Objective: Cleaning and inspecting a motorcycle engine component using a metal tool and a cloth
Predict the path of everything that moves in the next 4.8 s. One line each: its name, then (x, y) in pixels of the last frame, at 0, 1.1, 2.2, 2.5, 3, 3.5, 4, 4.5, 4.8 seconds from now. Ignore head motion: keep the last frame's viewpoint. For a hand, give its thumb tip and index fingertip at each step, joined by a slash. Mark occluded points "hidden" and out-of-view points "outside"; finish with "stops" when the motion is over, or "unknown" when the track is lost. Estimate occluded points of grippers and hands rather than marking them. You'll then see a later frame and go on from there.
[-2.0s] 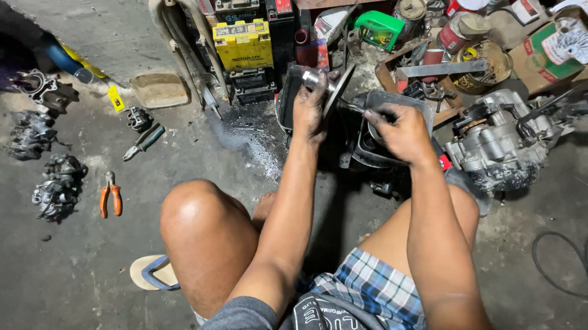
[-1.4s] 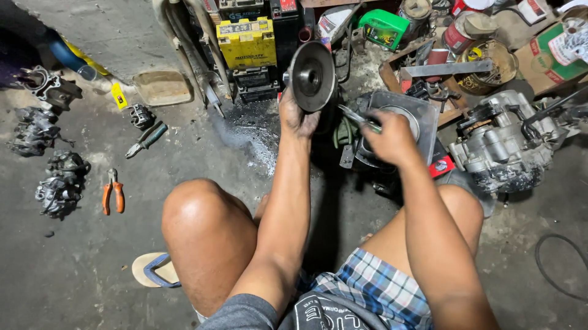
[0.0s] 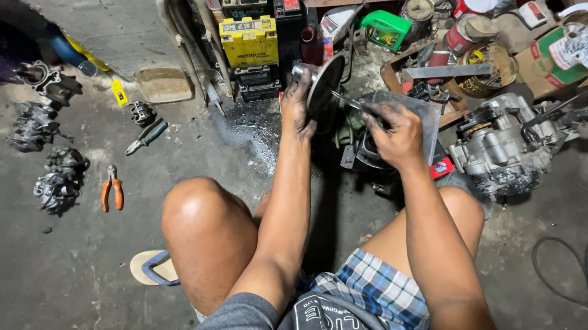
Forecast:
metal pulley disc with hollow shaft: (322, 83) (320, 84) (323, 79) (317, 78) (326, 78) (305, 77) (302, 80) (327, 93) (323, 93)
small green-handled wire brush: (356, 105) (352, 113) (350, 94) (336, 116) (363, 92) (365, 101) (348, 109) (358, 110) (350, 117)
left hand: (307, 75)/(309, 75) (301, 73)/(309, 65) (309, 85)/(311, 73) (309, 88)/(305, 78) (314, 87)/(314, 79) (295, 83)/(299, 72) (267, 72)/(295, 66) (325, 84)/(316, 85) (314, 80)/(309, 88)
right hand: (366, 117)/(365, 108) (366, 123)/(362, 126) (359, 113)/(361, 112) (350, 133)/(351, 128) (374, 108)/(374, 108) (378, 117)/(379, 119) (360, 121)/(363, 118) (369, 123)/(370, 118) (359, 128)/(363, 123)

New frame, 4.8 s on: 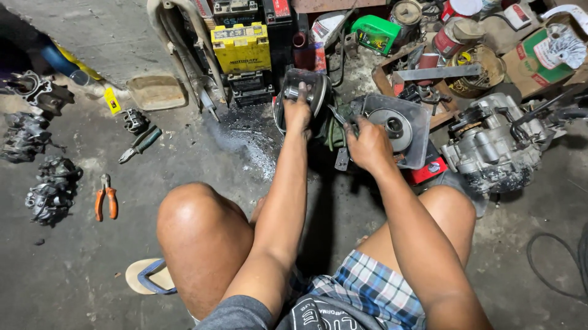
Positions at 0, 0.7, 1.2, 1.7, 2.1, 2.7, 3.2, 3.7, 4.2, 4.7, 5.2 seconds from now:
metal pulley disc with hollow shaft: (313, 96) (310, 96) (309, 95) (308, 93) (312, 88) (316, 89) (305, 81) (300, 77) stops
small green-handled wire brush: (340, 118) (336, 114) (337, 115) (340, 108) (341, 99) (344, 101) (340, 113) (349, 97) (338, 103) (341, 108) (346, 111)
left hand: (304, 84)/(299, 91) (304, 89)/(301, 99) (304, 87)/(299, 99) (300, 87)/(299, 100) (296, 79)/(304, 86) (307, 89)/(307, 84) (299, 80)/(301, 77) (293, 81)/(293, 74) stops
right hand: (349, 129)/(353, 124) (349, 127)/(349, 122) (350, 127)/(349, 121) (353, 122)/(353, 115) (353, 117)/(353, 103) (355, 116)/(352, 106) (349, 128)/(351, 118) (363, 111)/(360, 106) (355, 122)/(353, 116) (359, 123)/(357, 118) (361, 123)/(361, 117)

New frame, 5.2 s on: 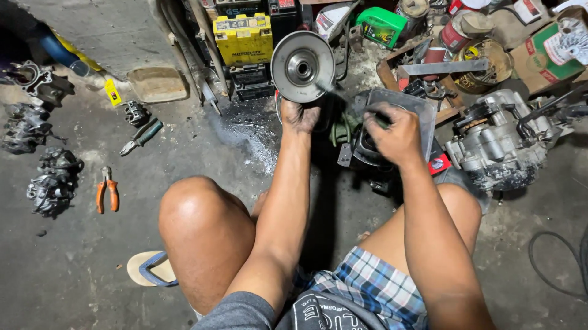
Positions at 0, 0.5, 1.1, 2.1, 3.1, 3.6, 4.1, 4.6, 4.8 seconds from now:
metal pulley disc with hollow shaft: (302, 68) (301, 70) (314, 79) (322, 67) (321, 68) (320, 66) (317, 69) stops
small green-handled wire brush: (353, 105) (337, 118) (345, 93) (355, 107) (353, 107) (374, 81) (357, 93) stops
left hand: (297, 76)/(297, 63) (290, 77)/(291, 67) (306, 76)/(313, 73) (319, 70)/(305, 64) (278, 69)/(301, 57) (306, 75)/(307, 63) (303, 69)/(296, 69) (306, 76)/(299, 65) (307, 78)/(299, 65)
right hand: (367, 117)/(368, 111) (352, 129)/(353, 122) (358, 112)/(356, 105) (365, 117)/(364, 114) (367, 118)/(365, 113) (385, 104)/(385, 96) (370, 111)/(369, 107) stops

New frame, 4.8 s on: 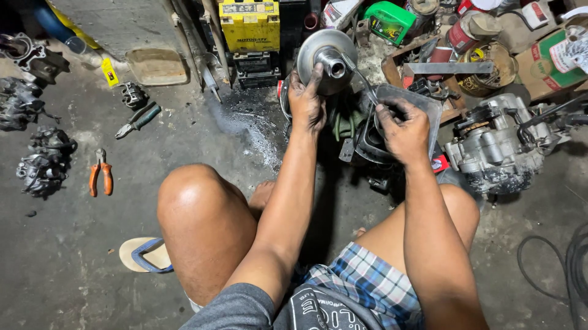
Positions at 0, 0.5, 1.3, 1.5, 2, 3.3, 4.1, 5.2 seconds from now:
metal pulley disc with hollow shaft: (328, 62) (323, 69) (316, 66) (315, 63) (319, 59) (330, 70) (327, 64) (325, 66)
small green-handled wire brush: (370, 90) (378, 90) (377, 93) (378, 96) (394, 88) (364, 81) (366, 97) (382, 93)
left hand: (319, 69)/(310, 56) (311, 71)/(303, 72) (311, 70)/(298, 63) (313, 70)/(300, 62) (316, 69)/(304, 58) (311, 68)/(307, 66) (309, 53)/(304, 57) (316, 52)/(307, 61)
right hand: (382, 111)/(382, 104) (387, 109)/(396, 101) (391, 107)/(396, 104) (397, 108)/(403, 104) (412, 101)/(414, 95) (380, 96)/(382, 90) (373, 108)/(376, 101) (389, 106)/(390, 103)

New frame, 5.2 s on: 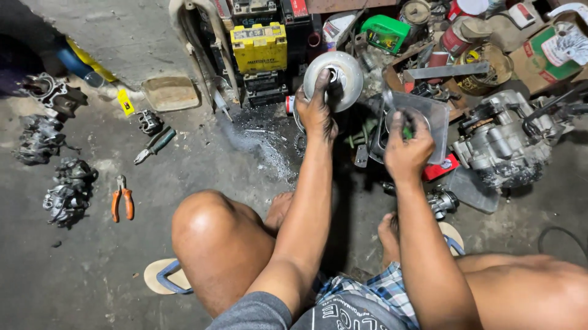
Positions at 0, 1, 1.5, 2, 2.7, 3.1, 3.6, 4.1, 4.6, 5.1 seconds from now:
small green-handled wire brush: (390, 103) (366, 106) (360, 106) (355, 109) (362, 109) (354, 111) (351, 110) (352, 112) (364, 114) (369, 114)
left hand: (323, 70)/(314, 78) (313, 76)/(307, 84) (313, 80)/(313, 76) (312, 81)/(321, 81) (317, 86)/(323, 84) (314, 89)/(321, 86) (313, 91)/(322, 84) (316, 90)/(329, 83) stops
right hand: (399, 115)/(400, 111) (375, 124)/(373, 117) (370, 126)/(366, 123) (364, 128)/(363, 123) (367, 128)/(367, 118) (362, 129)/(361, 122) (363, 130)/(360, 123) (360, 131)/(358, 123) (366, 128)/(365, 120) (372, 127)/(372, 118)

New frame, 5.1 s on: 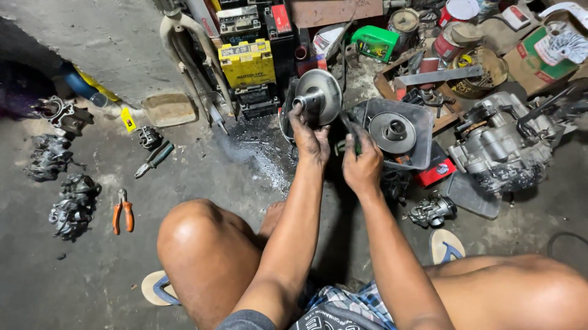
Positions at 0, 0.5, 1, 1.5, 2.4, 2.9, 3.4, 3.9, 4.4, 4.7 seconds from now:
metal pulley disc with hollow shaft: (317, 97) (320, 92) (321, 93) (318, 93) (313, 96) (309, 96) (305, 99) (310, 104) (308, 96) (309, 94)
small green-handled wire brush: (347, 124) (350, 115) (348, 123) (340, 116) (347, 120) (343, 126) (335, 128) (334, 122) stops
left hand: (295, 101)/(309, 97) (303, 100)/(314, 96) (302, 102)/(315, 99) (300, 100)/(313, 98) (298, 97)/(302, 103) (300, 97)/(293, 108) (296, 100)/(286, 108) (287, 106)/(295, 102) (296, 103)/(306, 98) (301, 102)/(310, 98)
right hand: (350, 136)/(351, 128) (354, 135)/(354, 126) (351, 136)/(351, 127) (351, 135)/(348, 128) (351, 136)/(350, 129) (348, 140)/(345, 135) (343, 142)/(341, 139) (344, 143)/(344, 138) stops

